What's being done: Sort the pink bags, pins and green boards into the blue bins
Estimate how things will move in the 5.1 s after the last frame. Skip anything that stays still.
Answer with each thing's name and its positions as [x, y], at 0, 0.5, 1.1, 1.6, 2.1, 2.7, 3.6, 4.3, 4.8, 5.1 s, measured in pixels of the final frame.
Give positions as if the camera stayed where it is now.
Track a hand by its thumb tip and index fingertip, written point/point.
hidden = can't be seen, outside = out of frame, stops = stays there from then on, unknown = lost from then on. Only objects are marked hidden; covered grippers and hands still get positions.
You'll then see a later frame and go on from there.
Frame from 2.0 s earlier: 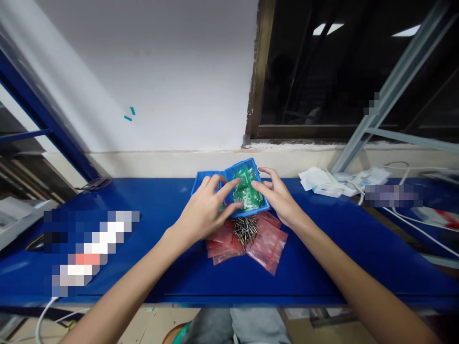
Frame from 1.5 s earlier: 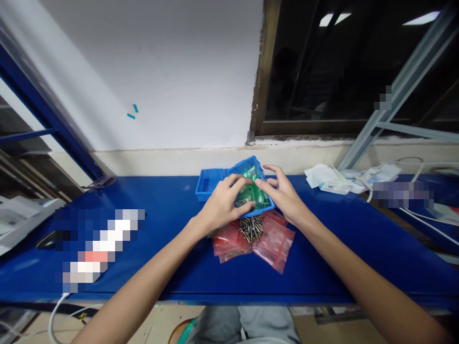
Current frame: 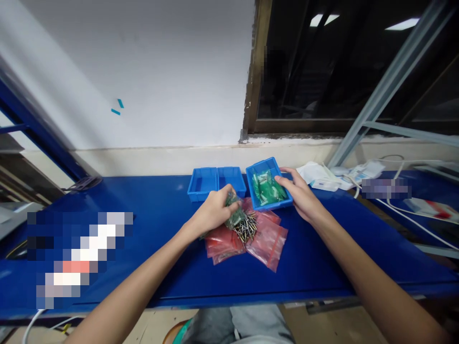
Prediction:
blue plastic bin: [269, 184] [267, 188] [257, 191] [251, 194] [246, 198] [250, 197] [269, 192] [265, 188] [263, 187] [270, 182]
bag of green boards: [268, 188] [267, 192] [258, 195] [256, 202] [249, 205] [230, 205] [245, 224] [249, 229] stops
bag of green boards: hidden hidden hidden hidden hidden [252, 203] [271, 196] [266, 195] [254, 195] [240, 206]
left hand: [238, 201]/[235, 201] [249, 204]/[246, 188] [251, 208]/[255, 182] [255, 216]/[256, 187] [251, 216]/[255, 185] [231, 185]/[234, 164] [242, 202]/[243, 196] [271, 204]/[265, 191] [249, 197]/[247, 188] [239, 200]/[241, 191]
right hand: [274, 176]/[276, 169] [274, 180]/[275, 173] [261, 178]/[259, 170] [258, 186]/[256, 174] [255, 189]/[254, 176] [257, 185]/[255, 179] [273, 183]/[272, 172] [268, 183]/[272, 168] [269, 181]/[272, 168] [274, 177]/[279, 164]

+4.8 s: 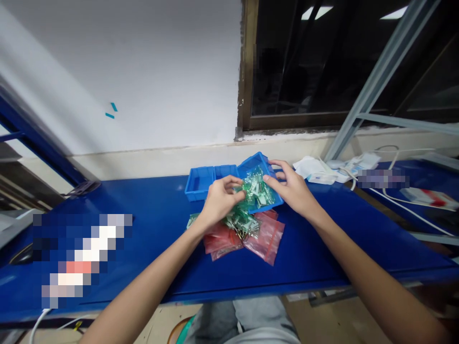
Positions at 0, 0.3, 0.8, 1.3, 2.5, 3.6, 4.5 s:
blue plastic bin: [259, 183] [265, 178] [265, 180] [259, 185] [277, 166] [253, 177] [250, 177]
bag of green boards: [250, 192] [237, 203] [241, 207] hidden hidden hidden hidden
bag of green boards: hidden [266, 183] [263, 185] [259, 191] [262, 208] [264, 209] [258, 214]
left hand: [245, 194]/[243, 185] [235, 197]/[238, 188] [237, 201]/[240, 186] [254, 200]/[253, 174] [256, 209]/[262, 193] [276, 222]/[269, 212] [216, 192]/[219, 190]
right hand: [264, 177]/[267, 164] [269, 174]/[274, 160] [271, 172]/[275, 159] [264, 180]/[267, 160] [286, 161]/[291, 156] [260, 175]/[262, 167] [252, 188]/[252, 186]

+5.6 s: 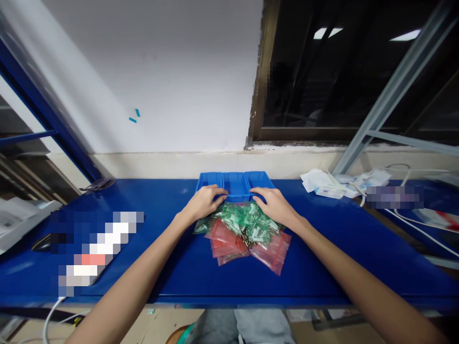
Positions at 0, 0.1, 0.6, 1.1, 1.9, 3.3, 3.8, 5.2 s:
left hand: [226, 197]/[229, 196] [226, 197]/[229, 196] [226, 196]/[230, 195] [224, 195]/[228, 194] [226, 197]/[228, 196] [215, 258]/[215, 238] [193, 240]/[197, 223] [235, 206]/[241, 197]
right hand: [254, 197]/[247, 192] [255, 197]/[247, 191] [252, 196]/[246, 193] [251, 197]/[246, 193] [256, 196]/[249, 190] [277, 250]/[267, 235] [305, 248]/[300, 234] [244, 212]/[244, 211]

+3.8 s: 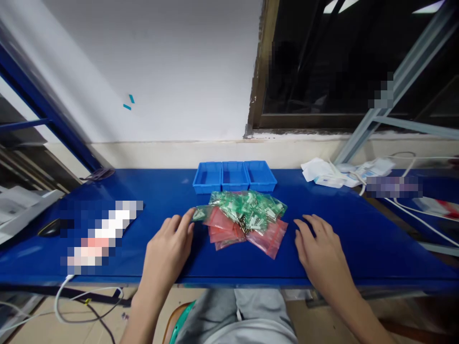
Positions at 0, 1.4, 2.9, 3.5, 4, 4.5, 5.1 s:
small bag of green boards: hidden [232, 197] [228, 183] [232, 178] [231, 179] [236, 178] [237, 179]
left hand: [189, 226]/[193, 211] [231, 194]/[238, 185] [226, 175]/[226, 172] [233, 188]/[233, 181] [226, 183]/[233, 179] [234, 186]/[234, 174] [232, 190]/[243, 178]
right hand: [299, 234]/[295, 221] [240, 200]/[240, 200] [241, 186]/[234, 182] [236, 182]/[233, 179] [238, 184]/[235, 179] [242, 182]/[244, 184] [243, 183]/[243, 171]

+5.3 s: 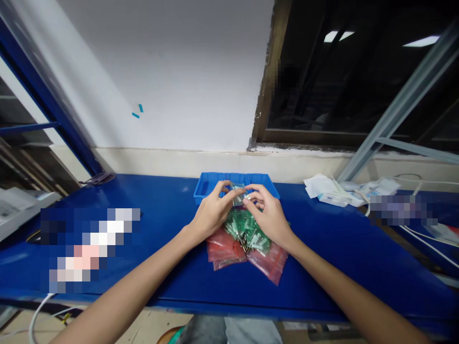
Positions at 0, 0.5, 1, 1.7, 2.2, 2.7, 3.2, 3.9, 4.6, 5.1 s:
small bag of green boards: [239, 196] [240, 192] [239, 194] [270, 184] [259, 192] stops
small bag of green boards: hidden hidden hidden hidden hidden hidden [250, 212] [253, 199] [246, 198] [251, 192]
left hand: [232, 200]/[245, 192] [237, 200]/[240, 190] [236, 199]/[241, 192] [253, 183]/[261, 175] [220, 189]/[229, 189] [224, 193]/[229, 194] [244, 218]/[242, 209] [244, 210]/[247, 200] [240, 198]/[241, 195] [243, 197]/[245, 189]
right hand: [246, 200]/[245, 190] [246, 198]/[248, 201] [249, 199]/[245, 198] [276, 183]/[272, 178] [261, 189]/[256, 190] [268, 188]/[263, 191] [251, 210]/[246, 205] [256, 192]/[260, 192] [251, 200]/[245, 194] [252, 194]/[252, 199]

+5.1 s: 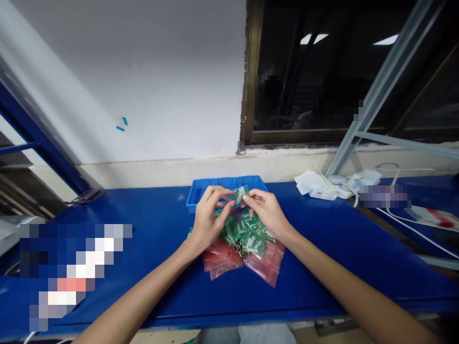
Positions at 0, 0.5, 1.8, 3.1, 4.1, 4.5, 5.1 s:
small bag of green boards: [240, 196] [251, 189] [248, 196] stops
bag of green boards: [254, 246] [254, 246] [254, 246] [252, 278] [254, 277] [257, 275] [253, 263]
left hand: [233, 202]/[235, 193] [241, 191]/[239, 183] [214, 194]/[220, 187] [219, 212]/[226, 209] stops
right hand: [242, 197]/[243, 202] [249, 190]/[249, 187] [240, 206]/[237, 203] [234, 251]/[234, 247] [251, 286]/[257, 264] [255, 283]/[255, 267] [249, 263]/[258, 253]

